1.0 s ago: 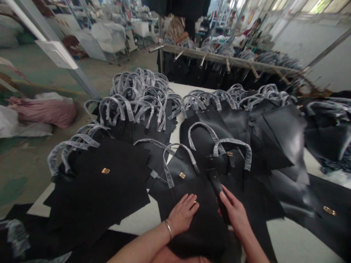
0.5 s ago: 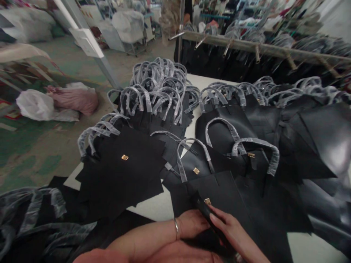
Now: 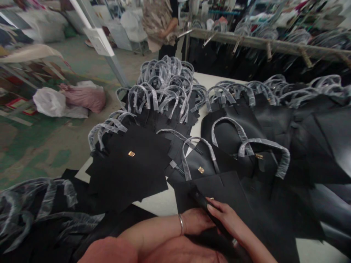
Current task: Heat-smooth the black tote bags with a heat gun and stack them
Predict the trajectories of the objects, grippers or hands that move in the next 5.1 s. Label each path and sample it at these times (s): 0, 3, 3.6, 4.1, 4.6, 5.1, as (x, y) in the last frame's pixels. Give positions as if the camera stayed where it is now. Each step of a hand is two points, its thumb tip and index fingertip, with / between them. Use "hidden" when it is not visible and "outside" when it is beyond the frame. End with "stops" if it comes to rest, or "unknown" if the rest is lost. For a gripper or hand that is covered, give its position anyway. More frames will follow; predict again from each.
black handheld heat gun: (213, 216) (217, 205) (231, 213) (221, 194) (227, 186) (210, 217)
black tote bag with gold clasp: (217, 218) (126, 168) stops
black tote bag with gold clasp: (207, 167) (207, 167) (214, 195) (225, 210) (225, 206) (222, 204)
left hand: (212, 231)/(218, 230) (160, 138)/(160, 132) (198, 157)/(198, 157) (206, 169)/(214, 169) (211, 166)/(214, 164) (184, 206)/(188, 211)
right hand: (206, 204)/(202, 198) (219, 218)/(221, 202) (231, 222)/(232, 205) (222, 198)/(221, 187) (227, 191)/(228, 181) (214, 226)/(209, 209)

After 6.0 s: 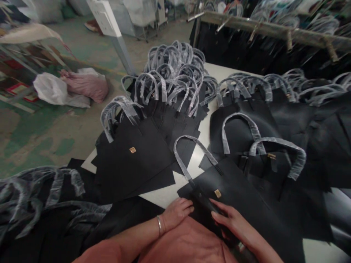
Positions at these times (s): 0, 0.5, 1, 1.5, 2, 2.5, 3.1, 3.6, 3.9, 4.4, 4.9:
black handheld heat gun: (211, 212) (202, 215) (203, 218) (198, 209) (209, 215) (206, 220) (208, 219) (212, 221) (239, 210) (279, 218) (231, 195)
black tote bag with gold clasp: (230, 203) (227, 203) (228, 204) (227, 203) (227, 205) (231, 209) (230, 209) (232, 210) (221, 216) (192, 196) (191, 189)
left hand: (191, 212)/(194, 209) (189, 225)/(195, 225) (190, 223)/(196, 222) (190, 223)/(196, 222) (178, 199)/(180, 192) (185, 194)/(182, 195) (188, 196)/(185, 191) (192, 197)/(189, 191) (189, 192)/(185, 184) (219, 169)/(220, 164) (201, 184)/(203, 176)
right hand: (210, 209)/(207, 198) (201, 214)/(197, 201) (196, 211)/(194, 201) (194, 207)/(192, 197) (209, 215)/(207, 201) (211, 229)/(205, 210) (211, 225)/(203, 209) (218, 227)/(209, 210) (242, 215)/(234, 197) (284, 222)/(276, 208) (231, 193)/(227, 185)

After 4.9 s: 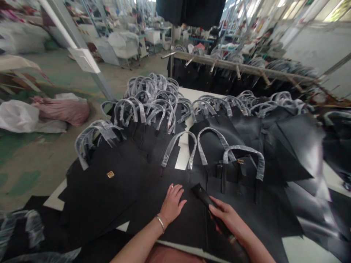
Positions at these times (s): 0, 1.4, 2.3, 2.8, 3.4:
black handheld heat gun: (211, 206) (184, 203) (200, 199) (235, 227) (247, 228)
black tote bag with gold clasp: (173, 208) (176, 214) (176, 216) (183, 209) (182, 206)
left hand: (185, 200)/(186, 191) (195, 209)/(197, 199) (194, 208)/(197, 198) (171, 176)/(166, 168) (172, 174)/(167, 171)
right hand: (209, 204)/(208, 197) (176, 198)/(176, 192) (199, 203)/(200, 190) (237, 234)/(237, 222) (245, 226)/(245, 219)

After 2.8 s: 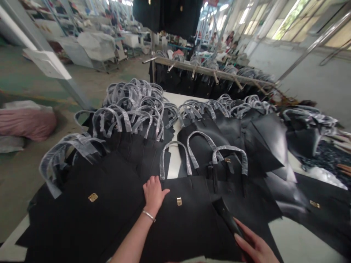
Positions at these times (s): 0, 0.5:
black handheld heat gun: (231, 225) (242, 224)
right hand: (235, 232)/(232, 220) (241, 223)/(239, 215)

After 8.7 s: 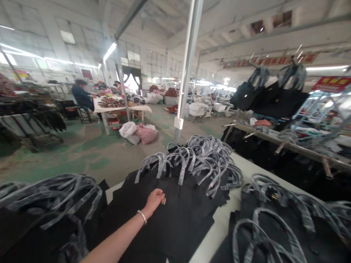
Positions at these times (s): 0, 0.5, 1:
black tote bag with gold clasp: (159, 219) (166, 186) hidden
left hand: (167, 195)/(164, 193) (183, 173)/(176, 167) (207, 171)/(208, 166)

